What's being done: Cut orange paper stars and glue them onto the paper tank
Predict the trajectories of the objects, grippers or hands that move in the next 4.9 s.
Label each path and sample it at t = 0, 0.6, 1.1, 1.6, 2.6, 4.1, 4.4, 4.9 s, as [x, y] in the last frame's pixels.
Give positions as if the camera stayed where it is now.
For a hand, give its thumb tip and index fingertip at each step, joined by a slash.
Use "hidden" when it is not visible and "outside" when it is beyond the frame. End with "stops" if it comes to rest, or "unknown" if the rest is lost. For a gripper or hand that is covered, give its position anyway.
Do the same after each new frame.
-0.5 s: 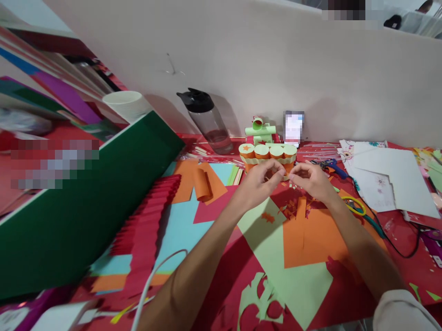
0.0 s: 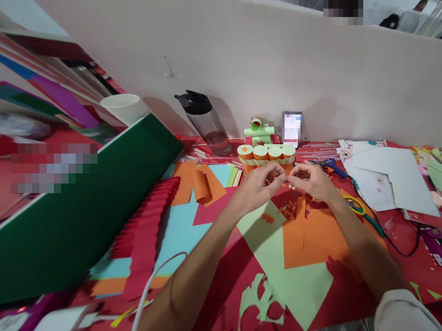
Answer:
blue hot glue gun: [331, 164] [331, 164] [331, 164] [331, 164] [329, 164] [347, 139] [335, 158] [317, 179]
small orange paper star: [287, 178] [288, 178] [288, 178] [289, 178] [285, 180] [282, 175] [278, 168] [279, 170]
left hand: [286, 176]/[284, 181] [286, 178]/[283, 183] [286, 178]/[284, 184] [287, 180]/[284, 186] [282, 184]/[277, 187] [279, 179]/[276, 181] [276, 171]/[272, 174] [274, 171]/[272, 173]
right hand: [288, 180]/[290, 182] [289, 176]/[290, 179] [290, 176]/[292, 179] [290, 176]/[292, 179] [331, 169]/[339, 173] [353, 156]/[346, 153] [327, 174]/[328, 169] [306, 191]/[314, 183]

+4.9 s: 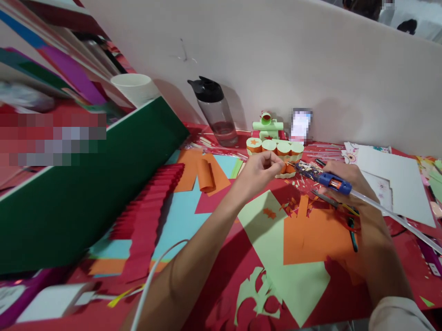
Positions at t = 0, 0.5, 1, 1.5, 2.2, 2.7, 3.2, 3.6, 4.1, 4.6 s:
blue hot glue gun: [327, 179] [324, 179] [323, 179] [326, 176] [324, 178] [324, 177] [324, 177] [322, 176] [327, 175] [342, 164]
right hand: [314, 190]/[321, 183] [312, 184]/[322, 182] [311, 184]/[323, 183] [314, 182]/[328, 181] [313, 183]/[326, 183] [313, 184]/[327, 183] [313, 184]/[327, 183] [312, 183]/[325, 182] [315, 182]/[328, 182] [332, 172]/[336, 179]

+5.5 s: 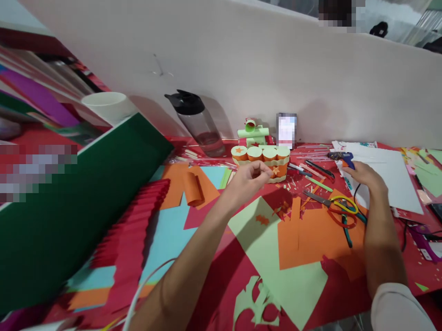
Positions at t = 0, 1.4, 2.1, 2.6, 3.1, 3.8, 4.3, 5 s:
blue hot glue gun: [344, 157] [333, 168] stops
small orange paper star: [276, 171] [285, 186] [286, 186] [291, 183] [286, 177] [269, 163] [270, 165] [258, 164]
left hand: [273, 175]/[268, 178] [280, 190]/[278, 192] [282, 190]/[280, 192] [236, 151]/[226, 139] [249, 161]/[238, 142] [262, 161]/[262, 167] [265, 165]/[262, 172] [256, 165]/[251, 171]
right hand: [341, 168]/[345, 172] [290, 183]/[290, 187] [291, 184]/[293, 189] [295, 183]/[296, 187] [289, 173]/[291, 178] [277, 161]/[278, 166] [277, 165]/[278, 170] [281, 160]/[280, 147]

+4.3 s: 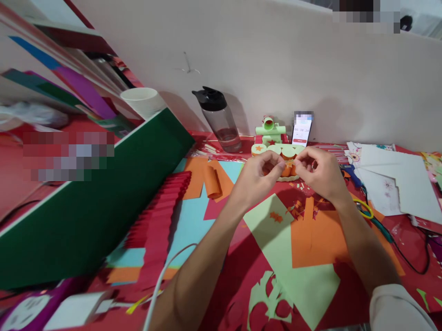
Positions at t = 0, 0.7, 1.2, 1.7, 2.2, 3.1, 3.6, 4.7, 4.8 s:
small orange paper star: [290, 164] [278, 162] [261, 153] [256, 150] [250, 147] [251, 147] [253, 147] [262, 162] [263, 162]
left hand: [286, 163]/[282, 170] [277, 163]/[272, 169] [257, 154]/[255, 159] [251, 152]/[250, 156] [246, 149]/[244, 153] [252, 147]/[244, 154] [252, 147]/[246, 153] [254, 162]/[253, 165] [256, 163]/[255, 166]
right hand: [297, 165]/[298, 169] [300, 159]/[299, 147] [295, 165]/[298, 144] [294, 164]/[297, 150] [295, 173]/[298, 142] [291, 169]/[294, 149] [295, 167]/[302, 152] [310, 167]/[297, 158] [310, 167]/[297, 159]

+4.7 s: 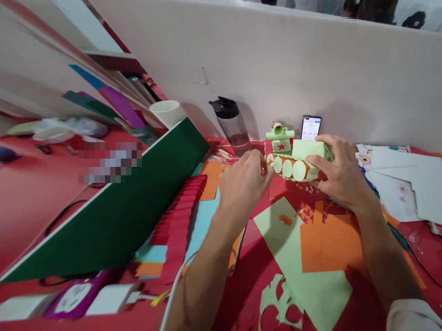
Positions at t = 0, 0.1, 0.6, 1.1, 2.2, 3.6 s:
orange and green paper tank body: [296, 163] [296, 163] [297, 164] [297, 164] [308, 153] [309, 152]
small orange paper star: [272, 165] [273, 166] hidden hidden [289, 154] [291, 152]
left hand: [265, 166]/[264, 169] [267, 167]/[265, 170] [272, 168]/[270, 172] [276, 167]/[273, 172] [277, 171]/[290, 152] [280, 171]/[294, 150]
right hand: [319, 170]/[306, 162] [319, 170]/[306, 162] [321, 171]/[303, 164] [318, 170]/[303, 164] [318, 168]/[324, 150] [316, 169]/[326, 150]

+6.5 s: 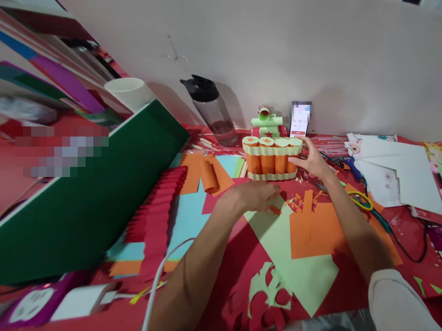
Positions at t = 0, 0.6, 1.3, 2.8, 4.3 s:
small orange paper star: [274, 209] [275, 209] [286, 166] [292, 166] [291, 164]
left hand: [266, 209]/[270, 204] [262, 209]/[267, 209] [287, 166]/[286, 167] [292, 165]/[288, 173] [289, 165]/[286, 170]
right hand: [287, 159]/[291, 137] [306, 147]/[314, 121] [288, 168]/[289, 162] [293, 166]/[293, 153] [291, 165]/[291, 154]

